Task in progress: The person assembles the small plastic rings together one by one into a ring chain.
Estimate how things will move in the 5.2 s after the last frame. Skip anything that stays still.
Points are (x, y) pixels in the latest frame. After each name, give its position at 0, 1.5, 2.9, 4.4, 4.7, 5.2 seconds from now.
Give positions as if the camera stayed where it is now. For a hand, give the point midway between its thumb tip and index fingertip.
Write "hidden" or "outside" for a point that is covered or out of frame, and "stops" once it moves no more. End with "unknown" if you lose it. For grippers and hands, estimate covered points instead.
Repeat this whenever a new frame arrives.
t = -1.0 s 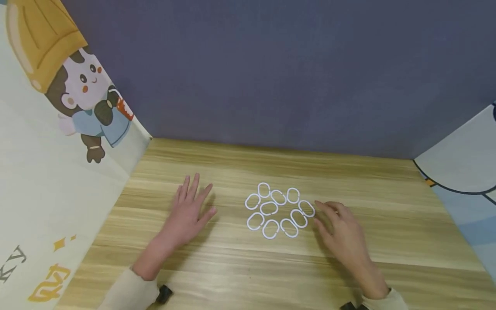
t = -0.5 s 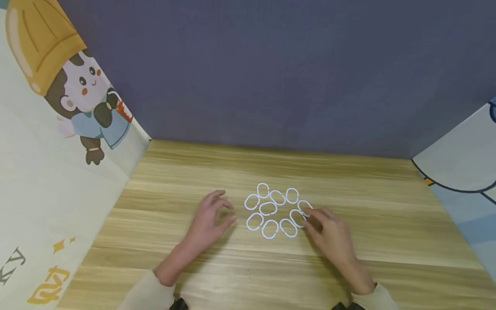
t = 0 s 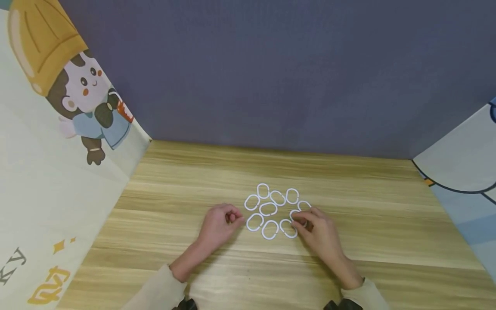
white plastic ring: (288, 228) (289, 227) (276, 230) (275, 214) (274, 214) (269, 219)
left hand: (244, 221) (250, 219) (253, 215) (260, 224) (261, 222) (262, 220)
right hand: (295, 222) (290, 220) (283, 227) (285, 217) (286, 218) (280, 224)

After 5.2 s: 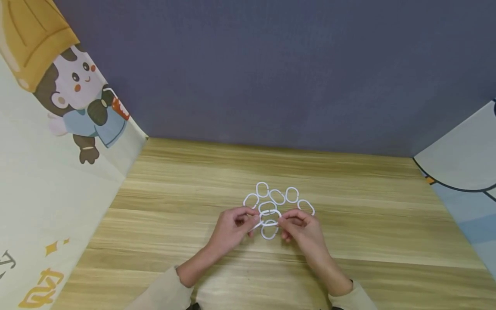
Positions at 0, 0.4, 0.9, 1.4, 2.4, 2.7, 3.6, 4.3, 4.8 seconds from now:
white plastic ring: (257, 225) (256, 224) (254, 213) hidden hidden hidden hidden hidden hidden
white plastic ring: (270, 218) (267, 218) (266, 205) (262, 210) (262, 210) (263, 210) (266, 208) (267, 214) (265, 211)
white plastic ring: (270, 229) (270, 229) (270, 229) (270, 229) (271, 225) (276, 220) (284, 201) (276, 209) (278, 211)
left hand: (262, 220) (262, 219) (260, 207) (257, 212) (256, 211) (256, 212) (261, 210) (264, 216) (260, 214)
right hand: (281, 223) (279, 223) (281, 214) (273, 221) (278, 220) (283, 215) (293, 203) (285, 213) (285, 214)

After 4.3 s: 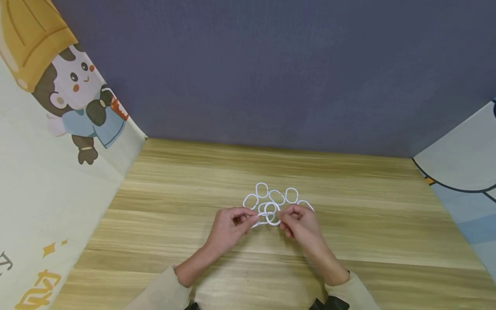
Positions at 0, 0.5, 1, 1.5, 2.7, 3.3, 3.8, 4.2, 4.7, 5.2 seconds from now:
white plastic ring: hidden hidden hidden (244, 224) (266, 235) stops
white plastic ring: (264, 219) (262, 215) (262, 219) (261, 223) (268, 233) stops
white plastic ring: (273, 214) (275, 216) (279, 222) (276, 227) (269, 230) stops
left hand: (261, 221) (257, 218) (256, 221) (257, 226) (263, 233) (259, 232) stops
right hand: (282, 218) (282, 218) (284, 222) (282, 226) (283, 227) (298, 222) (295, 226) (295, 227) (302, 220) (305, 217)

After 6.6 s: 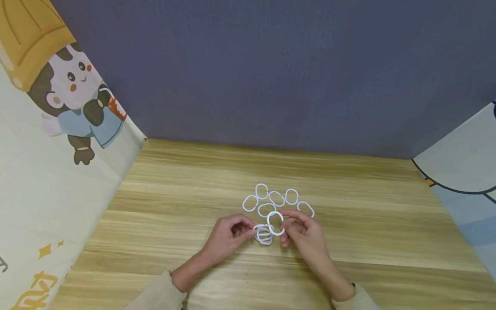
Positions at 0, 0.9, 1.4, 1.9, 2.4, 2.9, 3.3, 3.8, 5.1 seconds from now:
white plastic ring: (265, 239) (265, 239) (265, 239) (265, 239) (265, 239) (268, 251) stops
white plastic ring: (264, 234) (264, 236) (264, 236) (264, 234) (264, 235) (268, 244) stops
white plastic ring: (263, 229) (264, 231) (263, 230) (261, 229) (262, 233) (265, 240) stops
white plastic ring: (276, 223) (271, 224) (275, 227) (274, 236) (272, 240) (271, 240) (269, 242) (266, 236) (267, 235)
right hand: (283, 222) (278, 224) (281, 223) (276, 233) (275, 239) (273, 240) (271, 243) (277, 232) (314, 204)

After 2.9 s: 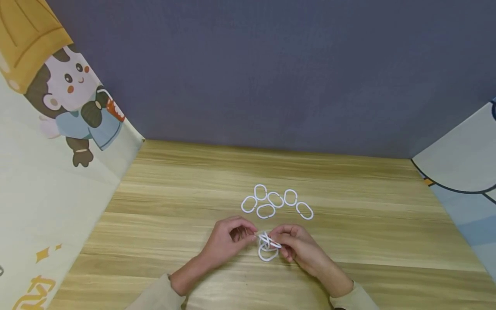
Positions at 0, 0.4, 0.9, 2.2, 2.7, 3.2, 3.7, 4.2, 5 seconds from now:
white plastic ring: (305, 211) (305, 211) (305, 211) (305, 211) (305, 210) (304, 213) (304, 217) (298, 211) (293, 218)
right hand: (272, 241) (270, 244) (276, 233) (313, 205) (314, 208) (312, 212) (311, 213) (306, 209) (298, 212)

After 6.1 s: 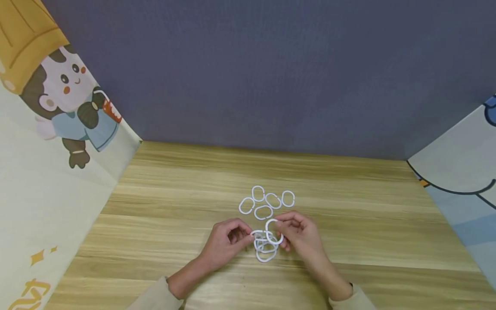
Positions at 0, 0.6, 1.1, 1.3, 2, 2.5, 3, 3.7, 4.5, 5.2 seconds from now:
white plastic ring: (260, 243) (260, 243) (260, 242) (259, 241) (260, 240) (259, 242) (256, 243) (253, 246) (250, 250) (250, 250)
white plastic ring: (262, 235) (263, 235) (261, 233) (260, 232) (258, 231) (260, 234) (257, 238) (252, 243) (251, 242) (247, 248)
white plastic ring: (274, 231) (272, 232) (275, 225) (276, 225) (272, 220) (269, 222) (263, 226) (256, 231) (255, 233) (252, 238)
left hand: (255, 239) (255, 241) (255, 238) (254, 238) (256, 239) (255, 239) (251, 229) (249, 233) (249, 233) (244, 238)
right hand: (277, 226) (275, 226) (282, 222) (284, 221) (283, 225) (280, 228) (272, 233) (267, 237) (286, 211) (289, 198)

